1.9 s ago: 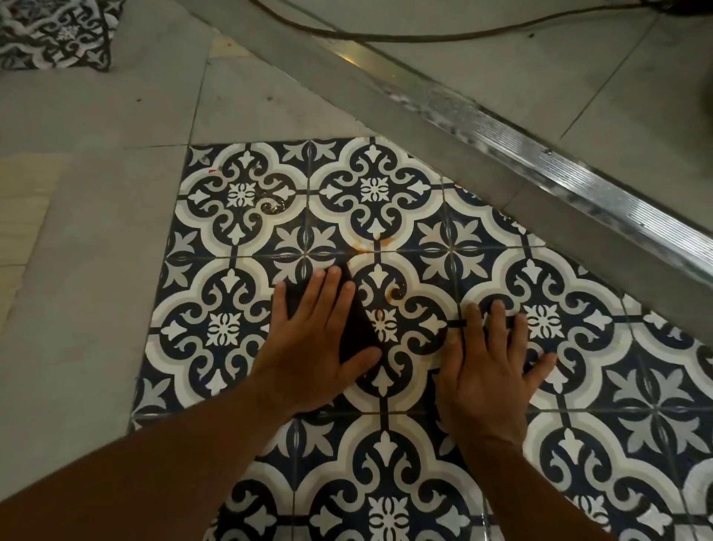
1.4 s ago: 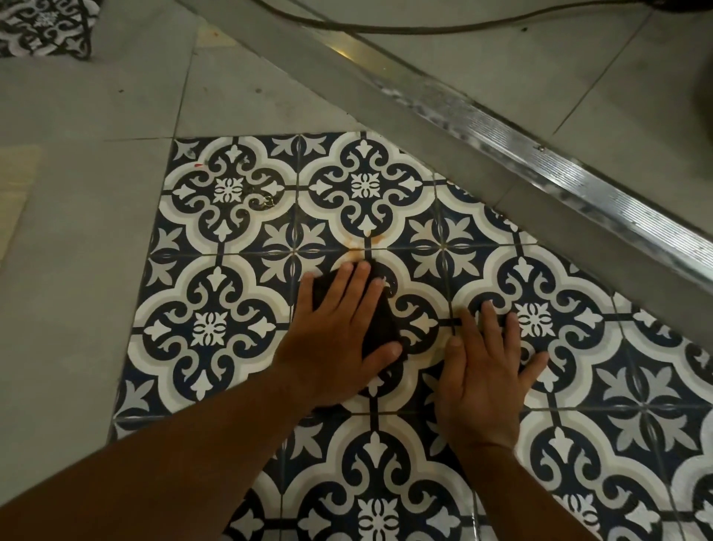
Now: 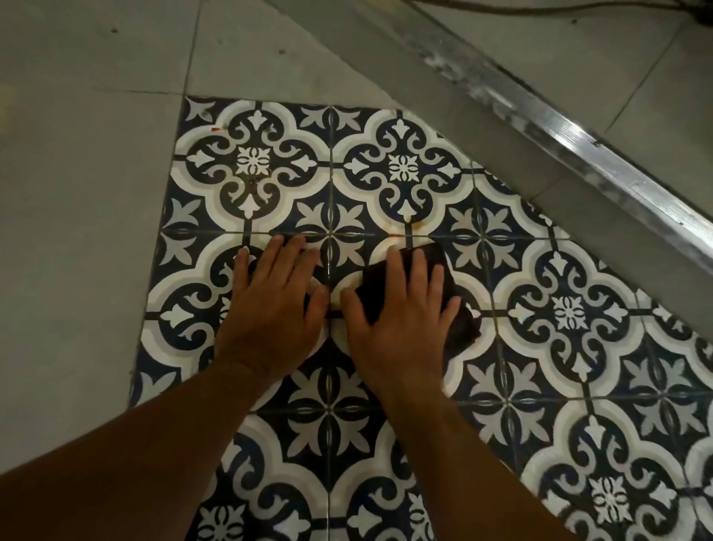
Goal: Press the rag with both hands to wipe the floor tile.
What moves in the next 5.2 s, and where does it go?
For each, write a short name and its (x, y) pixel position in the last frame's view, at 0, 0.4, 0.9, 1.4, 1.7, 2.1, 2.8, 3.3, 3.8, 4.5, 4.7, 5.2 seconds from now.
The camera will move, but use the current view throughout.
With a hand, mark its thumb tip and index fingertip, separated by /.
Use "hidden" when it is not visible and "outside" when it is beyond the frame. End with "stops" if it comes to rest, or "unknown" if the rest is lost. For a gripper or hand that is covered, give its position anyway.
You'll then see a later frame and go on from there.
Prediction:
dark rag: (414, 303) (506, 293) (476, 202) (425, 173) (427, 177) (427, 226) (379, 288) (385, 292) (251, 282) (249, 170) (296, 149) (379, 164)
left hand: (321, 281)/(310, 247) (322, 281)/(311, 247) (324, 284)/(309, 249) (323, 283)/(312, 249) (322, 283)/(312, 249) (315, 279)/(307, 248) (309, 277)/(303, 244) (413, 269)/(383, 227) (293, 280)/(259, 226) (291, 156)/(242, 117) (339, 141)/(294, 104) (424, 162)/(387, 117)
right hand: (348, 288)/(393, 244) (452, 269)/(506, 245) (432, 190)/(458, 164) (378, 178)/(391, 144) (389, 185)/(395, 150) (392, 247)/(388, 205) (471, 297)/(470, 262) (473, 292)/(483, 259) (468, 287)/(491, 253) stops

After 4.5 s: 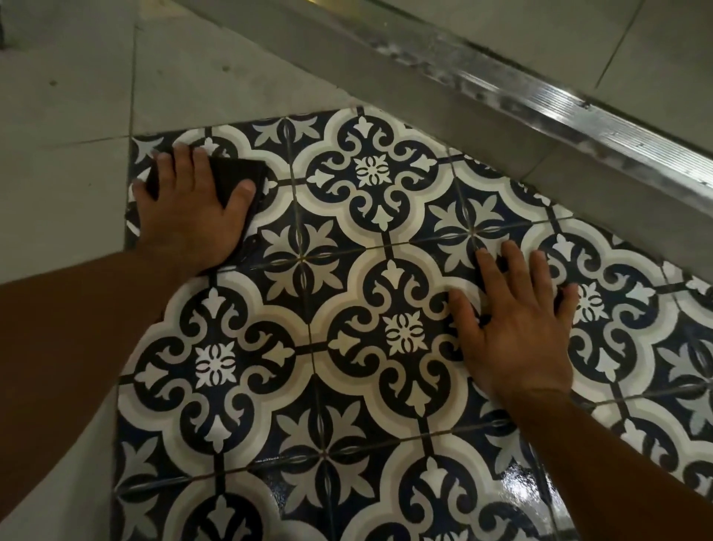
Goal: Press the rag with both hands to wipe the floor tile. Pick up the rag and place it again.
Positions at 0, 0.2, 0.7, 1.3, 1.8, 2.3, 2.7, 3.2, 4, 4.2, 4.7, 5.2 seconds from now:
dark rag: (208, 203) (254, 171) (346, 171) (270, 202) (365, 245) (321, 448) (297, 475) (317, 534) hidden hidden hidden hidden
left hand: (246, 181)/(192, 148) (296, 156)/(244, 123) (392, 160)/(346, 117) (312, 174)/(250, 150) (410, 256)/(386, 200) (354, 458)/(332, 382) (285, 467)/(232, 426) outside/(267, 516) unknown
right hand: (460, 288)/(484, 244) (460, 288)/(483, 245) (458, 290)/(480, 246) (464, 289)/(482, 247) (471, 289)/(484, 247) (462, 296)/(478, 251) (309, 482)/(335, 418) outside/(361, 468) unknown

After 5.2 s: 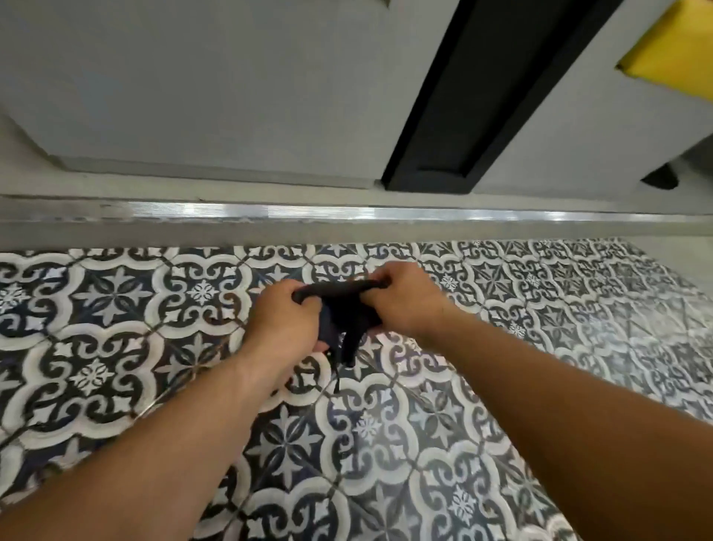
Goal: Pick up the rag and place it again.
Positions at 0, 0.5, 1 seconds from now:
dark rag: (342, 315) (507, 320) (504, 352)
left hand: (313, 295)/(320, 291) (491, 314)/(494, 311) (487, 339)/(481, 339)
right hand: (370, 296)/(364, 293) (521, 305)/(518, 301) (512, 328)/(506, 322)

